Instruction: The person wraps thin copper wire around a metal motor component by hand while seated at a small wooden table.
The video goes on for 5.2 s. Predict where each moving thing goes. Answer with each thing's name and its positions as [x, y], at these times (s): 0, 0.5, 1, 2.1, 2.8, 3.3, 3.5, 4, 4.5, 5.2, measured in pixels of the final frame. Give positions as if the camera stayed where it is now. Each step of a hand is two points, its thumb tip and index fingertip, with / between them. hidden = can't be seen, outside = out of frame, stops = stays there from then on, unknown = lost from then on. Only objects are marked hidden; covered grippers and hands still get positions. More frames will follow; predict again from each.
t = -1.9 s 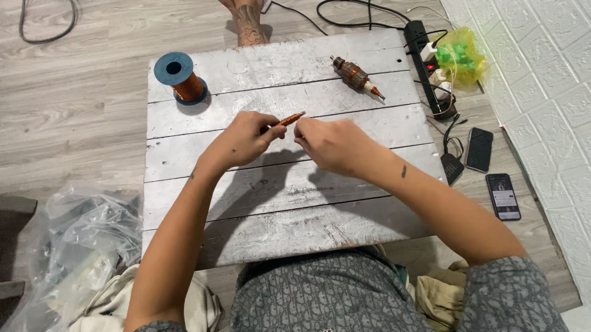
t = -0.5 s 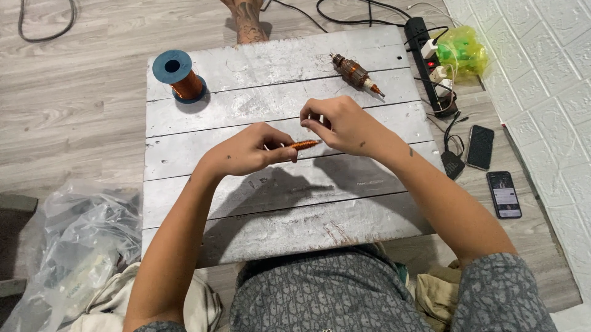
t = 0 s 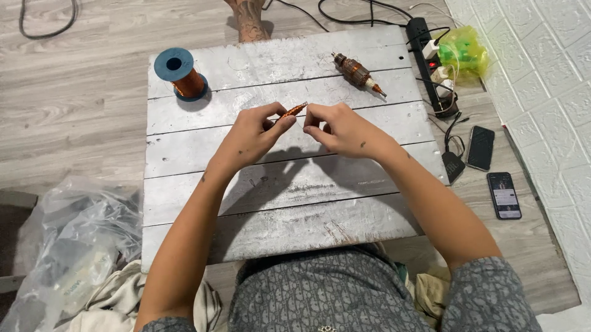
copper-wound metal rod: [287, 114] [262, 82] [253, 85] [122, 68] [192, 100] [207, 93] [226, 98] [204, 110] [116, 106] [203, 138]
thin copper wire strand: hidden [309, 98] [302, 95] [256, 80] [240, 105] [258, 117] [269, 126] [288, 106] hidden hidden
left hand: [292, 116]/[289, 126] [262, 80]/[268, 100] [243, 49]/[261, 76] [86, 30]/[121, 48] [173, 71]/[200, 91] [202, 80]/[220, 99] [225, 88]/[239, 108] [191, 75]/[207, 97] [99, 71]/[120, 92] [212, 108]/[207, 131]
right hand: [308, 128]/[309, 131] [328, 92]/[311, 78] [294, 111]/[289, 64] [328, 97]/[320, 86] [246, 99]/[240, 96] [257, 99]/[252, 97] [258, 103]/[254, 100] [318, 111]/[301, 96] [353, 153]/[347, 137] [375, 42]/[376, 50]

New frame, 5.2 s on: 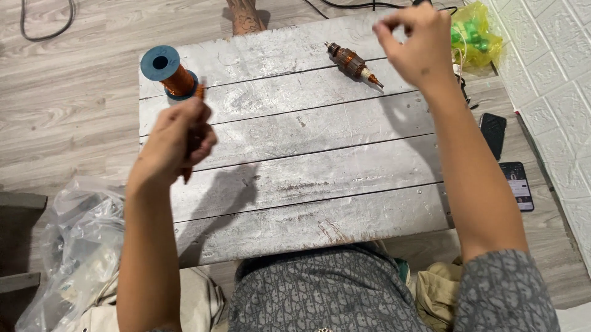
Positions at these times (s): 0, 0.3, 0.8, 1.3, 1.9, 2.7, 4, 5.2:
copper-wound metal rod: [194, 132] [236, 122] [262, 111] [278, 107] [288, 91] [281, 103] [271, 119] [226, 102]
thin copper wire strand: hidden hidden [309, 117] [306, 122] [299, 124] [301, 125] [303, 130] [388, 151]
left hand: [201, 101]/[197, 125] [243, 95]/[242, 119] [265, 76]/[271, 96] [283, 67]/[290, 88] [297, 75]/[297, 103] [287, 82]/[292, 108] [272, 85]/[282, 102] [222, 70]/[229, 85]
right hand: [373, 23]/[374, 32] [366, 18]/[361, 17] [321, 90]/[310, 82] [308, 144]/[305, 147] [307, 102]/[302, 93] [305, 132]/[298, 125] [315, 120]/[306, 125] [432, 174]/[428, 163]

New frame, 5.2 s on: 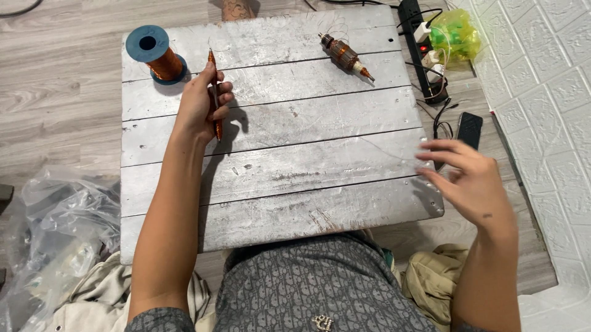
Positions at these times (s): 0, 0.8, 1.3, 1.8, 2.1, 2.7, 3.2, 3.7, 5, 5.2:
copper-wound metal rod: [215, 95] [209, 96] [210, 97] [202, 94] [198, 93] [233, 75] [239, 79] [172, 66] [76, 87] [90, 90]
thin copper wire strand: [379, 149] [363, 127] [363, 130] [351, 135] [340, 136] [334, 144] [255, 107] [268, 77] [280, 74] [295, 76]
left hand: [212, 62]/[219, 78] [204, 63]/[211, 79] [208, 63]/[212, 80] [198, 62]/[204, 78] [192, 61]/[199, 77] [238, 74]/[237, 96] [240, 81]/[247, 105] [173, 55]/[176, 87] [59, 45]/[82, 71] [81, 59]/[96, 77]
right hand: [419, 173]/[416, 162] [516, 151]/[518, 147] [546, 154]/[557, 125] [501, 172]/[490, 161] [456, 185]/[451, 176] [375, 153]/[365, 142] [259, 107]/[255, 98] [303, 84]/[305, 85] [327, 77]/[326, 77] [324, 83]/[324, 84]

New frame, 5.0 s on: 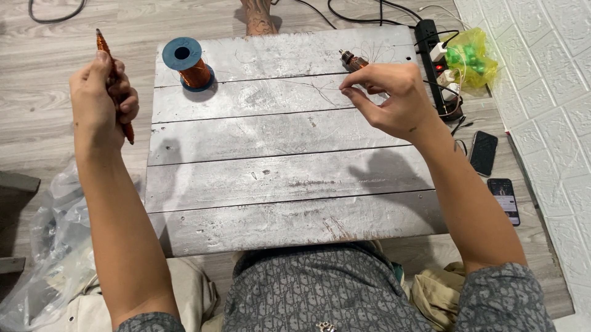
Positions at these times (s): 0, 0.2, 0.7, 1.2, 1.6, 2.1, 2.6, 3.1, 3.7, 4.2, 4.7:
copper-wound metal rod: [115, 88] [126, 91] [264, 91] [300, 139] [298, 112] [299, 108] [294, 122] [301, 121] [297, 107] [305, 132] [295, 107]
thin copper wire strand: [300, 85] [314, 87] hidden hidden hidden hidden hidden hidden hidden hidden hidden
left hand: [104, 50]/[121, 73] [122, 63]/[133, 80] [266, 99]/[260, 101] [298, 146]/[300, 146] [300, 115]/[296, 125] [297, 113]/[297, 113] [303, 126]/[300, 127] [303, 124]/[303, 136] [297, 112]/[299, 128] [309, 134]/[308, 143] [311, 113]/[305, 121]
right hand: [344, 89]/[344, 89] [341, 94]/[341, 96] [297, 114]/[292, 96] [310, 123]/[306, 122] [309, 121]/[311, 119] [309, 111]/[308, 110] [306, 121]/[310, 121] [305, 119]/[311, 121] [314, 122]/[316, 123] [316, 129]/[321, 126] [314, 123]/[315, 124]

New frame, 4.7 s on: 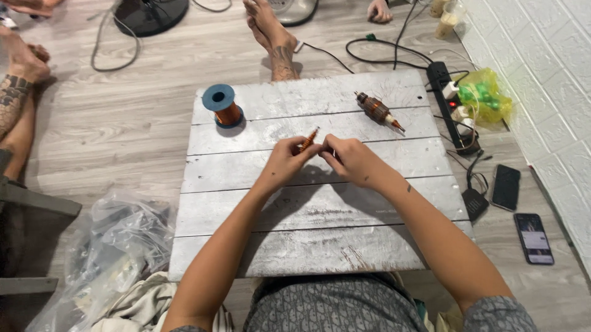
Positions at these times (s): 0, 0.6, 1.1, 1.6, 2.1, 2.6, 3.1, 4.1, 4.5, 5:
copper-wound metal rod: [307, 142] [287, 143] [280, 145] [286, 148] [273, 142] [257, 136] [272, 137] [279, 148] [289, 152] [286, 149]
thin copper wire strand: hidden [324, 154] [332, 155] [343, 163] [332, 150] [316, 131] [308, 129] [307, 164] [326, 159] [320, 161]
left hand: [322, 146]/[317, 154] [305, 137]/[303, 149] [297, 132]/[299, 142] [303, 137]/[305, 147] [287, 131]/[290, 139] [266, 114]/[272, 125] [281, 110]/[287, 122] [289, 125]/[292, 134] [326, 160]/[316, 141] [317, 144]/[309, 143]
right hand: [325, 156]/[326, 157] [343, 157]/[339, 146] [366, 184]/[362, 176] [321, 238]/[311, 221] [340, 228]/[331, 209] [370, 175]/[375, 136] [324, 172]/[321, 140] [303, 191]/[308, 157] [343, 147]/[310, 158] [342, 154]/[327, 146]

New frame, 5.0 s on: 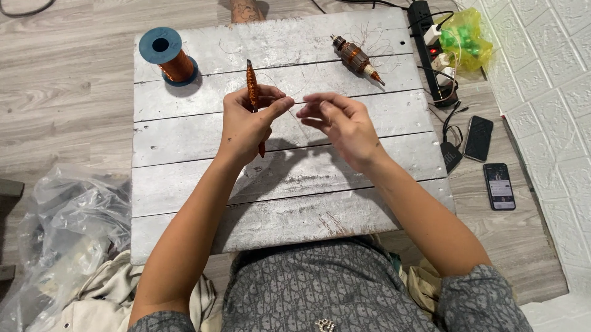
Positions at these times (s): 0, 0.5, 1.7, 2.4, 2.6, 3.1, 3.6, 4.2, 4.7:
copper-wound metal rod: [255, 105] [256, 104] [267, 113] [269, 109] [269, 115] [274, 108] [260, 109] [272, 115] [262, 99]
thin copper wire strand: [295, 118] [297, 118] [305, 119] [303, 114] [304, 116] [308, 121] [305, 115] [302, 107] [296, 100]
left hand: [291, 98]/[282, 97] [291, 96]/[284, 96] [303, 119]/[300, 100] [308, 117]/[300, 98] [308, 118]/[298, 103] [311, 116]/[303, 108] [264, 91]/[280, 82] [277, 82]/[284, 110] [279, 82]/[273, 112]
right hand: [321, 109]/[303, 100] [309, 121]/[304, 110] [339, 96]/[327, 92] [329, 108]/[314, 105] [331, 113]/[312, 110] [310, 114]/[305, 109] [312, 123]/[311, 122] [312, 112]/[321, 113] [308, 116]/[314, 114]

